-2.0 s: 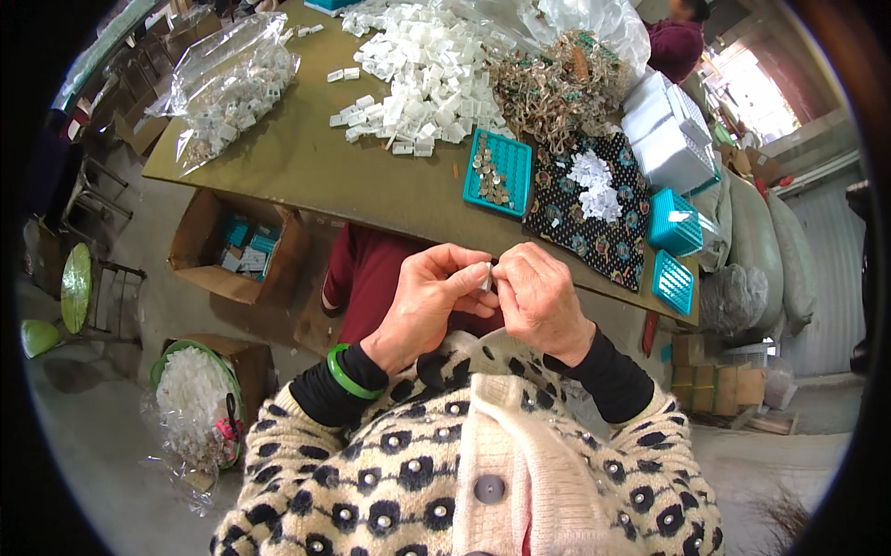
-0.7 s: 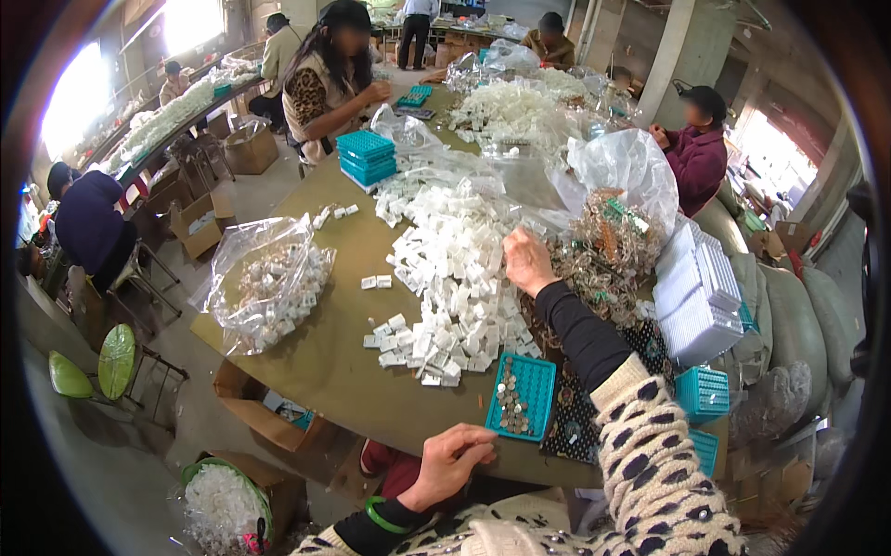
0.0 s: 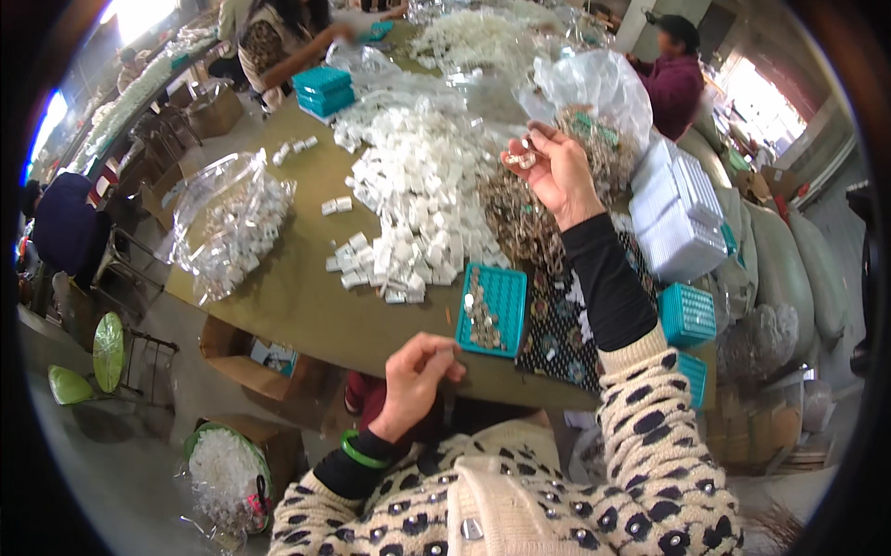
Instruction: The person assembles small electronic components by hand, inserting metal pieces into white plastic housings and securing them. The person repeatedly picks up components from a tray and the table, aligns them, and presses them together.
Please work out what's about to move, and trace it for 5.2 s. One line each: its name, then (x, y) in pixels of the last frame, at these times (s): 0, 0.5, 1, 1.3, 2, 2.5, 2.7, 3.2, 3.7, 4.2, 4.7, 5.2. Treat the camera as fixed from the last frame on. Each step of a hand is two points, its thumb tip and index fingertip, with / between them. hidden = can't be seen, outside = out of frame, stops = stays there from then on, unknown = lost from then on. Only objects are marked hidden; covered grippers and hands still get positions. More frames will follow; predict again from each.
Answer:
white hinged plastic housing: (336, 206) (336, 206) (336, 206) (336, 206) (336, 206) (336, 206) (336, 206) (336, 206) (336, 206) (336, 206) (348, 200) (412, 269)
small circuit board with bundled wire: (519, 160) (472, 321) (473, 339) (475, 337) (475, 349) (478, 338) (479, 339) (483, 353) (480, 357) (462, 359) (471, 362) (469, 316)
small white plastic block: hidden (426, 339) (434, 346) (437, 349) (444, 361) (452, 366) (455, 369) (463, 375) (460, 381) hidden hidden hidden
left hand: (448, 356)/(455, 349) (461, 335)/(458, 323) (465, 342)/(461, 333) (464, 346)/(461, 336) (470, 359)/(467, 341) (461, 336)/(463, 333) (459, 336)/(464, 337) (466, 338)/(471, 354) (466, 343)/(468, 363) (446, 344)/(447, 355) (348, 200)/(344, 192) (399, 264)/(403, 241)
right hand: (530, 132)/(523, 128) (473, 333)/(452, 290) (477, 351)/(454, 312) (483, 343)/(475, 325) (492, 354)/(475, 330) (489, 341)/(494, 326) (489, 345)/(490, 334) (499, 354)/(499, 354) (492, 362)/(491, 353) (468, 359)/(470, 356) (474, 367)/(478, 362) (472, 331)/(477, 322)

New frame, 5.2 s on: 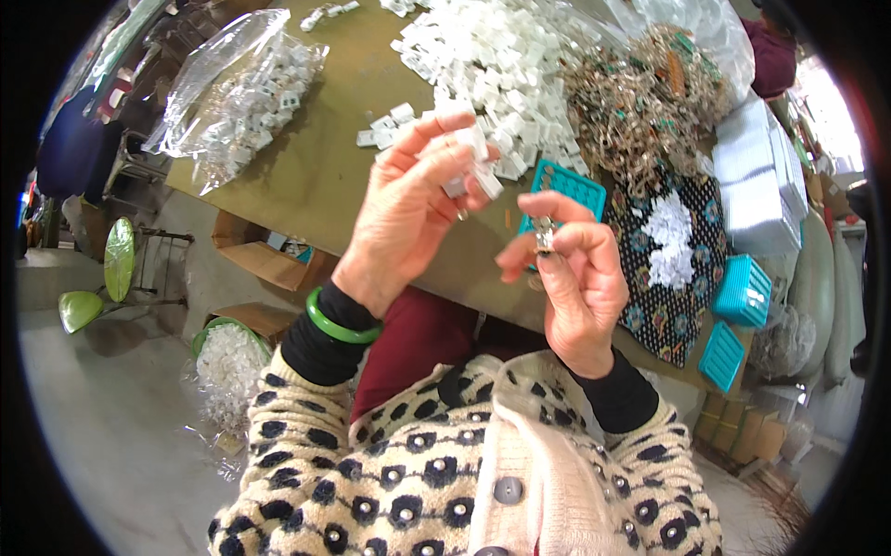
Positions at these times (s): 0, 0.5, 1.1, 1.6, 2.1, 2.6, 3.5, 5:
white hinged plastic housing: (475, 156) (569, 275) (558, 253) (553, 256) (529, 251) (512, 253) (529, 261) (530, 246)
small circuit board with bundled wire: (544, 235) (606, 253) (575, 273) (564, 268) (544, 274) (537, 273) (501, 324) (496, 311)
small circuit board with bundled wire: hidden hidden (622, 314) (608, 302) (580, 307) hidden hidden hidden
small white plastic block: hidden (515, 273) (522, 275) (516, 272) (489, 271) (492, 292) hidden (488, 264)
left hand: (457, 146)/(465, 118) (547, 281)/(542, 263) (548, 277)/(552, 248) (544, 288)/(542, 257) (532, 272)/(524, 258) (513, 264)/(509, 260) (515, 272)/(523, 261) (522, 269)/(526, 241)
right hand: (546, 256)/(553, 244) (609, 268)/(608, 252) (582, 287)/(588, 279) (572, 284)/(570, 281) (555, 285)/(555, 277) (542, 274)/(547, 271) (566, 235)/(571, 233) (576, 246)/(575, 244)

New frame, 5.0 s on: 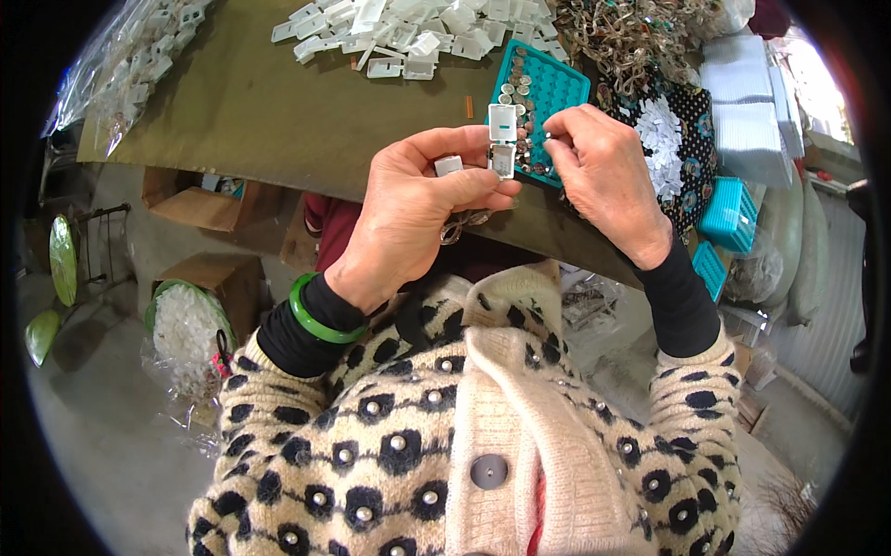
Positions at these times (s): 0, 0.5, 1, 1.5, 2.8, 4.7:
white hinged plastic housing: (503, 140) (509, 145) (521, 150) (490, 150) (516, 149) (522, 187)
small circuit board with bundled wire: (462, 224) (500, 174) (512, 176) (504, 218) (507, 183) (516, 245)
small white plastic block: (448, 165) (456, 176) (466, 181) hidden (457, 172) (476, 192)
silver button cell battery: (548, 135) (511, 166) (521, 168) (489, 159) hidden hidden
left hand: (493, 169)/(495, 135) (503, 184)/(499, 147) (512, 190)/(508, 150) (493, 162)/(481, 153) (494, 173)/(499, 154) (512, 183)/(514, 163)
right hand: (557, 143)/(556, 141) (524, 174)/(532, 159) (533, 182)/(541, 168) (550, 65)/(545, 51) (517, 182)/(533, 166) (584, 176)/(578, 161)

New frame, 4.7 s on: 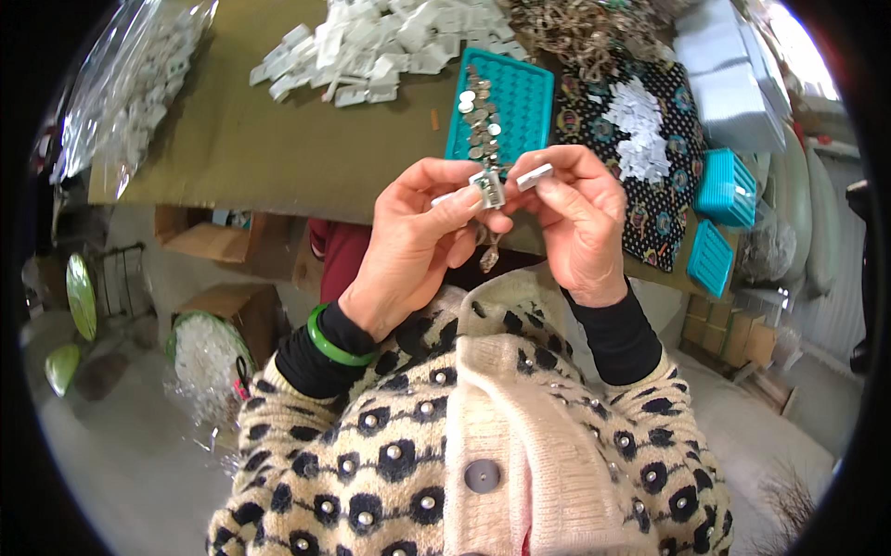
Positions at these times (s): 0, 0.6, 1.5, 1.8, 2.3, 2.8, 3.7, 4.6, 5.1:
white hinged plastic housing: (487, 189) (578, 177) (610, 157) (609, 162) (611, 151) (613, 135) hidden hidden hidden
small circuit board with bundled wire: (489, 247) (545, 230) hidden hidden (578, 188) (589, 180) hidden hidden hidden
small circuit board with bundled wire: hidden hidden hidden hidden hidden hidden (587, 175) (471, 246) (466, 222)
small white plastic block: (443, 200) (528, 178) (581, 147) (586, 156) (586, 142) (584, 127) hidden hidden hidden
left hand: (475, 187)/(478, 167) (575, 193)/(570, 164) (612, 166)/(609, 145) (609, 170)/(608, 152) (612, 161)/(614, 142) (616, 142)/(612, 121) (572, 199)/(567, 184) (231, 197)/(227, 200) (288, 222)/(280, 217)
right hand: (549, 169)/(542, 155) (585, 181)/(585, 178) (619, 164)/(614, 166) (614, 168)/(611, 167) (620, 164)/(613, 159) (626, 163)/(621, 166) (595, 188)/(604, 156) (486, 252)/(490, 213) (467, 229)/(482, 203)

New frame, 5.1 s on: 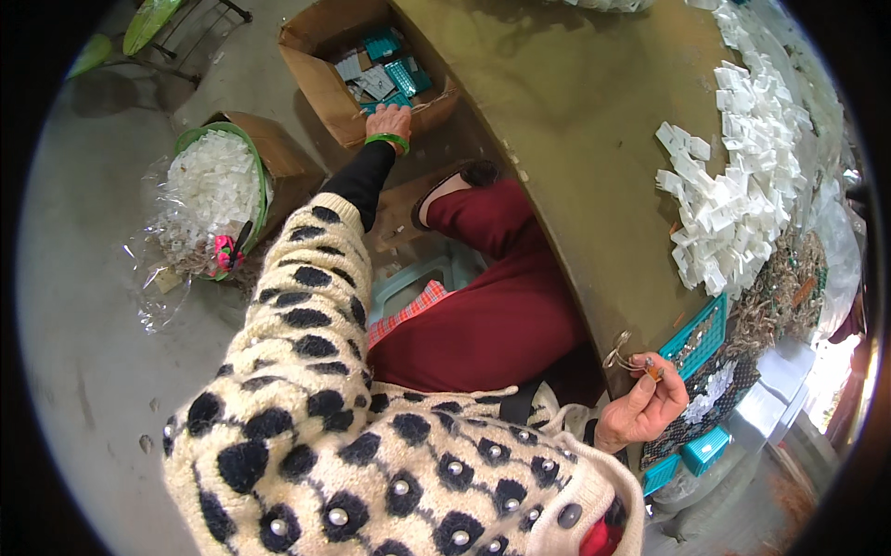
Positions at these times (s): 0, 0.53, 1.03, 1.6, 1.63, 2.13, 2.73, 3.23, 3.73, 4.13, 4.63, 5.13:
white hinged plastic housing: hidden hidden hidden hidden hidden hidden hidden hidden hidden hidden (661, 149) (730, 223)
small circuit board with bundled wire: (646, 368) (635, 374) (660, 360) (649, 359) (645, 360) (646, 365) (652, 375) (653, 377) (646, 377) (644, 382) (649, 359) (688, 351)
open cardboard box: (366, 72) (370, 91) (390, 94) (387, 116) stops
left hand: (404, 129)/(401, 117) (417, 137)/(416, 140) (428, 164)/(430, 159) (601, 331)/(602, 314) (615, 337)/(616, 323) (648, 361)/(644, 351) (655, 368)/(651, 366) (662, 372)/(655, 376) (660, 375)/(648, 376) (653, 373)/(640, 369) (654, 142)/(663, 125) (720, 234)/(728, 207)
right hand: (647, 375)/(662, 369) (635, 378)/(653, 374) (657, 376)/(669, 364) (633, 360)/(658, 362) (630, 360)/(656, 363) (639, 363)/(663, 368) (643, 376)/(664, 380) (645, 377)/(652, 380) (637, 382)/(643, 380) (641, 383)/(650, 386) (647, 370)/(650, 362) (689, 366)/(689, 353)

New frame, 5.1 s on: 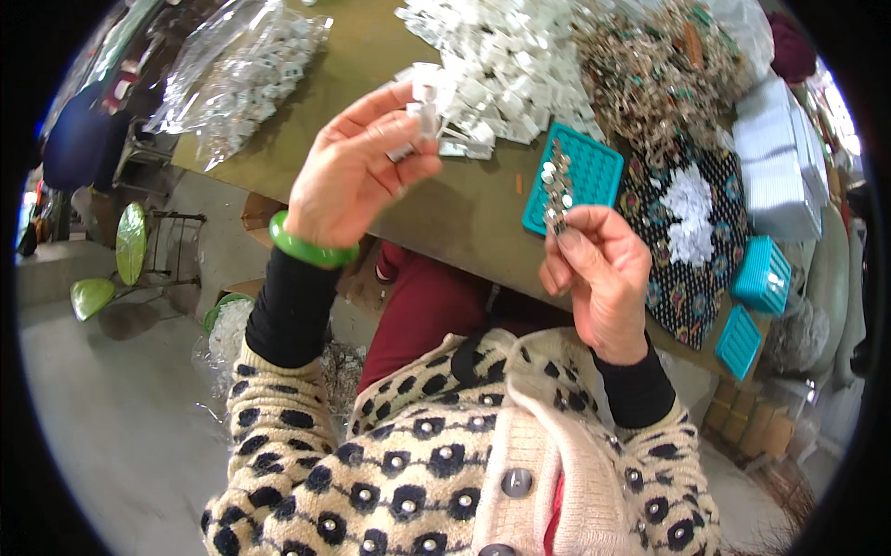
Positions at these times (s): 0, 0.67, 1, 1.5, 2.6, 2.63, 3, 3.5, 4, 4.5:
white hinged plastic housing: (425, 104) (564, 218) (562, 217) (555, 222) (529, 216) (529, 215) (530, 213) (547, 217) (543, 224) (562, 243)
small circuit board with bundled wire: (555, 221) (588, 234) (583, 236) (573, 235) (545, 244) (546, 242) (557, 241) (563, 245) (559, 252) (576, 289)
small white plastic block: hidden (524, 232) (524, 233) (514, 237) (481, 246) (481, 243) (493, 238) (506, 252) (519, 267) (523, 257)
left hand: (405, 123)/(421, 97) (549, 248)/(553, 208) (556, 252)/(551, 220) (555, 256)/(549, 229) (527, 242)/(521, 226) (528, 242)/(522, 226) (532, 234)/(522, 216) (545, 237)/(541, 228) (539, 238)/(536, 224) (555, 258)/(554, 241)
right hand: (570, 233)/(566, 222) (600, 243)/(598, 236) (596, 246)/(593, 240) (589, 241)/(582, 236) (551, 259)/(548, 247) (551, 259)/(549, 247) (563, 244)/(565, 238) (563, 249)/(572, 234) (566, 258)/(570, 247) (642, 253)/(648, 241)

